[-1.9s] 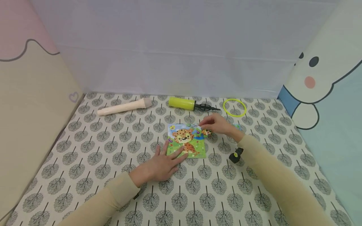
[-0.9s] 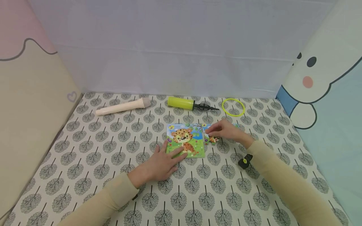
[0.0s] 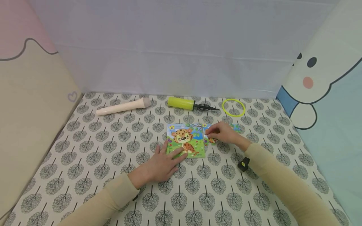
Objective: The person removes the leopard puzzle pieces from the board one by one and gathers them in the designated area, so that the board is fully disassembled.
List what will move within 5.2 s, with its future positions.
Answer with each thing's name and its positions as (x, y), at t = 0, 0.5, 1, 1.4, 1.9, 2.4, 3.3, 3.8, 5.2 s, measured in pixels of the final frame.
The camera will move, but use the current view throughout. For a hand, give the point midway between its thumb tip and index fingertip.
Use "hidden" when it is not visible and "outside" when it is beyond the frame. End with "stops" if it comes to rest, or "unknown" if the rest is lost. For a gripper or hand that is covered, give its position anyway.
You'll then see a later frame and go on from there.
right hand: (206, 136) (206, 135) (205, 133) (202, 129) (193, 131) (185, 133) stops

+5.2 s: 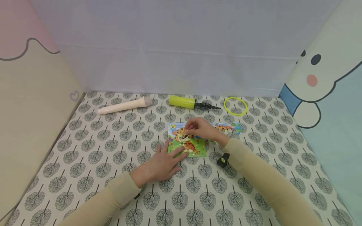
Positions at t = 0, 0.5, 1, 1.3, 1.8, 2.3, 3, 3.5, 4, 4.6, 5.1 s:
puzzle piece with leopard face: (187, 137) (192, 135) (201, 134) (210, 136) (218, 136) (223, 137) (224, 138) (224, 138) (224, 138) (224, 143) (224, 143)
right hand: (185, 131) (191, 128) (200, 127) (208, 129) (217, 128) (223, 130) (223, 132) (223, 133) (223, 133) (206, 132) (195, 134)

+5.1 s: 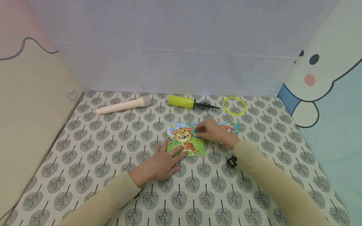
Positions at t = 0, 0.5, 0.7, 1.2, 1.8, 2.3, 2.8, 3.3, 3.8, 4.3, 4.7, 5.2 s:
puzzle piece with blue pond: (198, 139) (198, 139) (198, 140) (198, 140) (197, 138) (198, 137) (198, 137) (202, 136) (212, 136) (230, 136) (237, 138) (238, 139)
right hand: (194, 134) (189, 136) (189, 136) (189, 136) (190, 134) (191, 134) (193, 131) (198, 130) (207, 130) (224, 130) (232, 133) (233, 134)

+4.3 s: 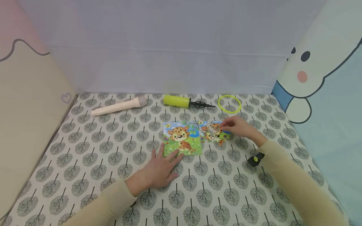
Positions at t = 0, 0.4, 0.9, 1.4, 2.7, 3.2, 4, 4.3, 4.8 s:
puzzle piece with blue pond: (226, 134) (232, 135) (234, 137) (234, 136) hidden (234, 136) stops
right hand: (220, 128) (227, 131) (228, 132) (228, 133) (197, 131) (179, 136) (170, 140) stops

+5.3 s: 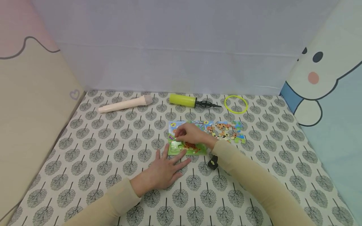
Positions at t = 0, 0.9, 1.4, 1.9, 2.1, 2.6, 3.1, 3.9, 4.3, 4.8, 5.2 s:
green grass corner puzzle piece: (176, 146) (189, 138) (207, 140) (213, 147) (212, 149) (213, 150) stops
right hand: (175, 139) (187, 131) (206, 131) (212, 140) (212, 141) (211, 143) (211, 143) (203, 139) (189, 139) (184, 141) (184, 145)

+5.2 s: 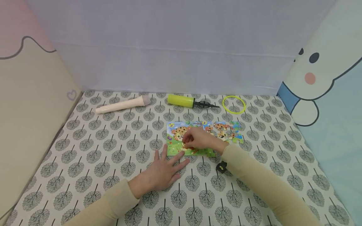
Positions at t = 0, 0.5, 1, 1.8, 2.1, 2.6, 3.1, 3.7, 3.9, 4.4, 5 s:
puzzle piece with leopard paws: (187, 149) (187, 150) (187, 150) (187, 149) (187, 149) (187, 149) (188, 147) (203, 144) (210, 145) (224, 150) (226, 150)
right hand: (183, 145) (183, 145) (183, 145) (183, 146) (183, 144) (184, 144) (185, 142) (203, 139) (209, 140) (223, 145) (225, 145)

